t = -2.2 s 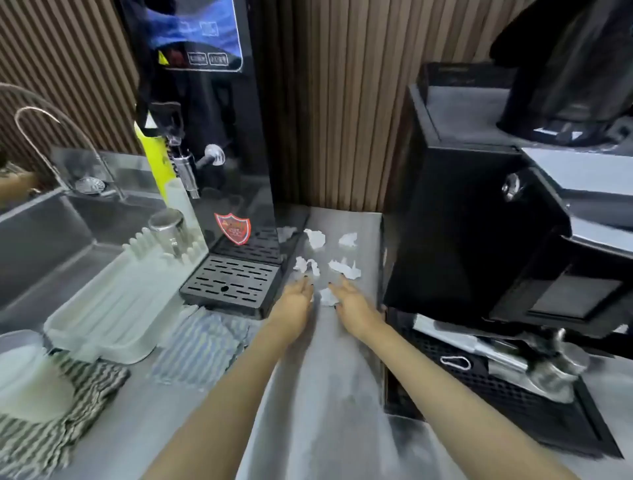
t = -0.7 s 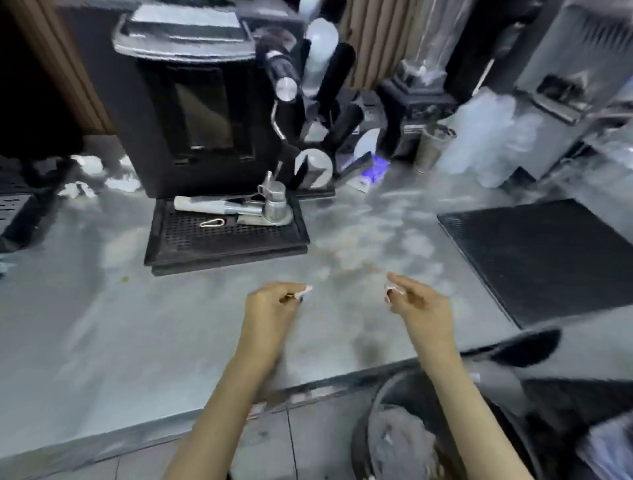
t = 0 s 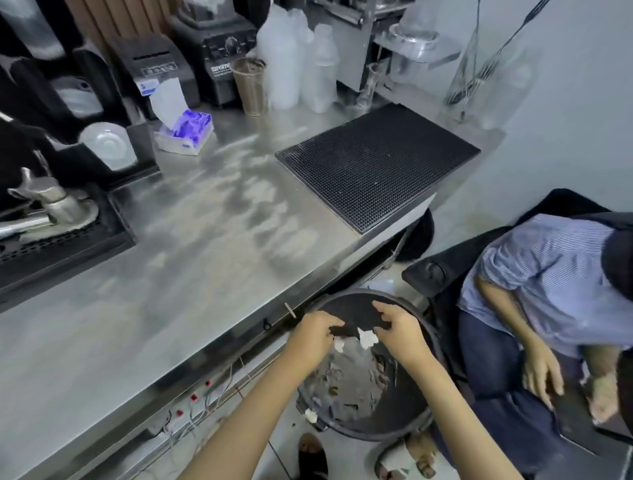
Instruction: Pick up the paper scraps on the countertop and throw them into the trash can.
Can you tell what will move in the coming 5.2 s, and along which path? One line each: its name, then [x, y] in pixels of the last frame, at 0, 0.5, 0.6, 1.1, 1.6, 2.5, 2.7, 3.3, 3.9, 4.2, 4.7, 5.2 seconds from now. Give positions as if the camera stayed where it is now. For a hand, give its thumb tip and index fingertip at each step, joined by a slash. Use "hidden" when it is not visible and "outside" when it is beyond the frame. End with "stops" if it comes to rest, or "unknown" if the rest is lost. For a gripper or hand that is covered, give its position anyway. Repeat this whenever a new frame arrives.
small white paper scrap: [367, 338] [351, 401] [351, 401] [351, 401] [351, 401] [351, 401] [351, 401] [351, 401] [351, 401] [351, 401] [351, 401] hidden
twisted white paper scrap: outside outside outside outside outside outside outside outside [295, 341] [328, 359] hidden hidden
long white paper scrap: outside outside outside outside outside outside outside [107, 270] [344, 323] [343, 366] hidden hidden
left hand: [326, 331]/[343, 319] [288, 288]/[297, 268] [259, 277]/[264, 250] outside outside outside outside outside [291, 343]/[304, 332] [330, 367]/[339, 341] [308, 327]/[312, 301] [44, 315]/[24, 279]
right hand: [378, 329]/[375, 301] [354, 279]/[349, 253] [328, 264]/[324, 234] [28, 274]/outside outside outside outside [91, 274]/[76, 268] [349, 328]/[338, 315] [370, 351]/[356, 332] [355, 312]/[346, 286] [123, 267]/[94, 234]

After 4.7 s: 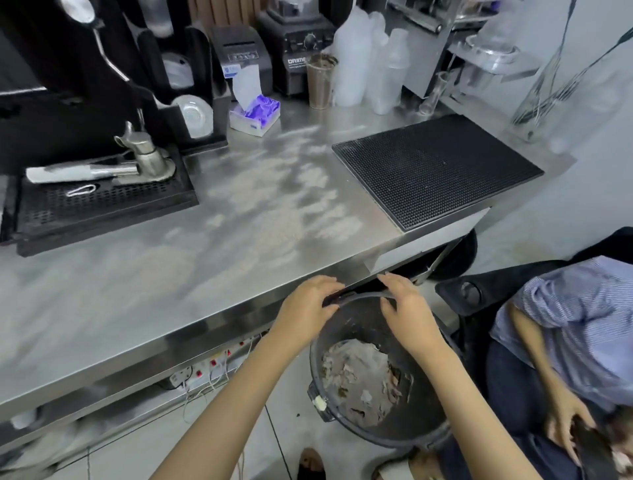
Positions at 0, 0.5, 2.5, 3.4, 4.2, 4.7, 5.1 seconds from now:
crumpled white paper scrap: outside outside outside [274, 287] hidden hidden hidden
crumpled white paper scrap: outside outside outside [341, 281] hidden hidden hidden
left hand: [337, 302]/[344, 279] [124, 236]/[115, 203] outside [266, 288]/[279, 280] [344, 340]/[352, 314] [301, 262]/[306, 234] [255, 175]/[256, 152]
right hand: [384, 298]/[379, 272] [192, 208]/[174, 176] outside [350, 281]/[340, 268] [401, 350]/[392, 334] [360, 274]/[356, 255] [308, 184]/[308, 167]

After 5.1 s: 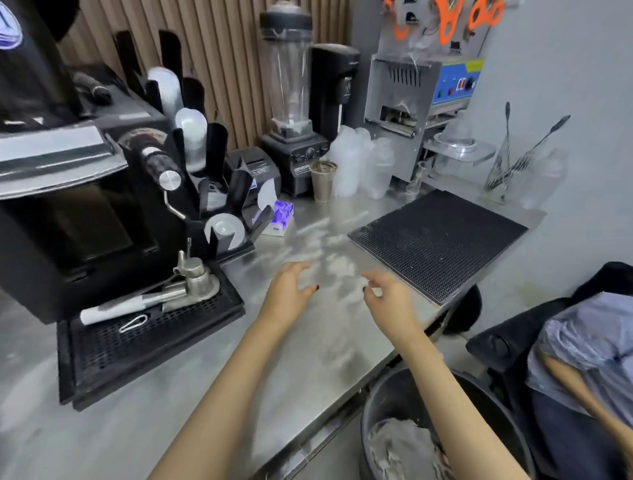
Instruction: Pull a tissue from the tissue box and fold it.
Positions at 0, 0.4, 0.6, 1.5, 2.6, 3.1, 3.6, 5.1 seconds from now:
white tissue: [266, 195] [266, 195] [266, 195] [280, 189] [358, 179] [288, 254] [216, 314] [78, 408]
left hand: [315, 284]/[309, 262] [306, 241]/[291, 220] [294, 228]/[267, 210] [292, 227]/[262, 210] [354, 190]/[344, 174] [277, 235]/[283, 243] [181, 272]/[187, 262] [26, 403]/[29, 398]
right hand: [368, 286]/[362, 270] [331, 222]/[323, 213] [305, 197]/[295, 184] [283, 176]/[276, 179] [356, 160]/[344, 160] [318, 222]/[340, 190] [240, 277]/[241, 246] [109, 346]/[76, 356]

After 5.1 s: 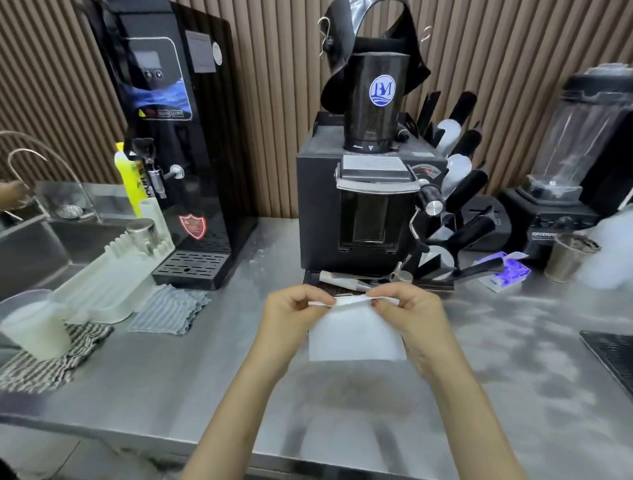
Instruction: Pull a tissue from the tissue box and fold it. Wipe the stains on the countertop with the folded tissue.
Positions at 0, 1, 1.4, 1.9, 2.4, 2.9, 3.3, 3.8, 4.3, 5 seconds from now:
white tissue: [354, 330] [282, 350] [237, 315] [225, 302] [236, 303] [242, 300] [249, 300] [273, 285] [271, 314] [274, 310]
left hand: [325, 309]/[338, 307] [258, 340]/[264, 341] [228, 310]/[226, 305] [216, 303]/[216, 298] [225, 304]/[228, 298] [229, 302]/[233, 299] [242, 304]/[241, 301] [263, 284]/[270, 285] [251, 319]/[259, 317] [258, 321]/[257, 322]
right hand: [369, 304]/[364, 299] [306, 334]/[294, 334] [251, 306]/[247, 299] [238, 301]/[228, 298] [250, 306]/[236, 300] [259, 306]/[244, 299] [258, 304]/[253, 298] [287, 286]/[282, 284] [283, 326]/[282, 318] [287, 309]/[288, 309]

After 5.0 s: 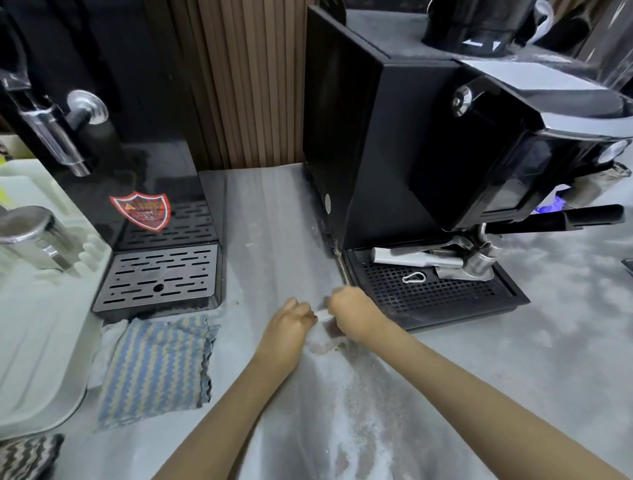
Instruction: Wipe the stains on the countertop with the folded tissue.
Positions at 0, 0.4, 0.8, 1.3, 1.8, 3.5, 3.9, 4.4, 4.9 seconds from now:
white tissue: [321, 315] [297, 295] [307, 351] [312, 326] [313, 328] [373, 461] [324, 442] [381, 413] [333, 361]
left hand: [305, 337]/[308, 340] [283, 299]/[286, 298] [296, 365]/[295, 373] [293, 352]/[298, 346] [293, 338]/[296, 334] outside outside/[316, 473] unknown
right hand: [339, 309]/[335, 306] [320, 290]/[308, 291] [332, 347]/[322, 352] [335, 319]/[321, 321] [339, 325]/[321, 323] [386, 431]/[375, 438] [343, 410]/[328, 414] [405, 400]/[389, 405] [350, 343]/[341, 343]

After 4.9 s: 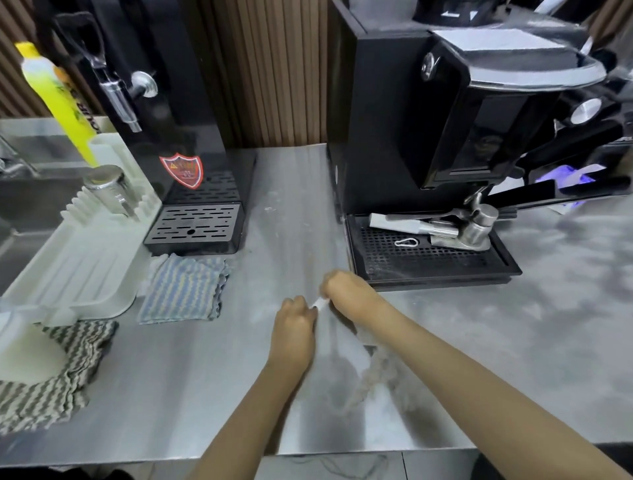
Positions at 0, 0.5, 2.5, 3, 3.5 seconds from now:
white tissue: [320, 303] [335, 309] [372, 421] [435, 399] [444, 375]
left hand: [305, 321]/[310, 318] [317, 318]/[320, 320] [360, 411]/[352, 411] [424, 389]/[420, 399] [435, 367]/[423, 369]
right hand: [336, 289]/[330, 290] [364, 313]/[349, 309] [406, 478]/[395, 459] unknown

